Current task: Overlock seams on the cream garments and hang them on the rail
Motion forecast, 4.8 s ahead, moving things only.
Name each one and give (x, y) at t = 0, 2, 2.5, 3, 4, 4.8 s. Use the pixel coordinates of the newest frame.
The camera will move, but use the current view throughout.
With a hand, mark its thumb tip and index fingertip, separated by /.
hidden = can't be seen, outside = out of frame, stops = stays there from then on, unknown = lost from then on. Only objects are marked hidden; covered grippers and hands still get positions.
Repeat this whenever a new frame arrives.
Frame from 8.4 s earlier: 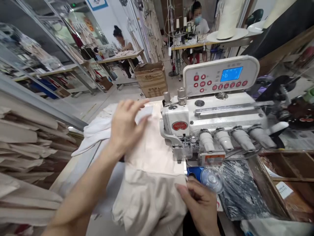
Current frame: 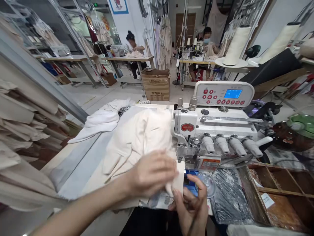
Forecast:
cream garment: (140, 151) hidden (148, 203) (156, 202) (119, 182) (124, 184)

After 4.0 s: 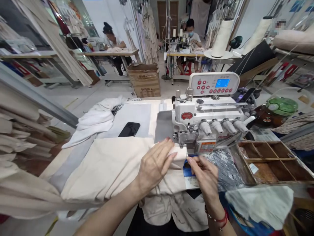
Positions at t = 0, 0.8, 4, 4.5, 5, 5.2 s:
small white care label: hidden hidden hidden hidden (142, 159) (178, 186)
left hand: (174, 153)/(176, 144) (171, 148)/(171, 150) unknown
right hand: (188, 157)/(188, 166) (168, 176)/(173, 188) unknown

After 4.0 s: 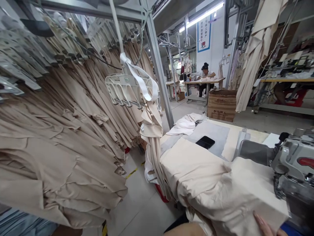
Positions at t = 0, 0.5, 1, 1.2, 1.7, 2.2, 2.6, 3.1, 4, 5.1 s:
cream garment: hidden hidden (224, 184) (224, 184) (224, 184) (224, 184) (224, 184) (224, 184) (233, 184) (222, 191)
small white care label: hidden hidden (234, 181) outside outside outside outside outside (280, 208) (275, 210)

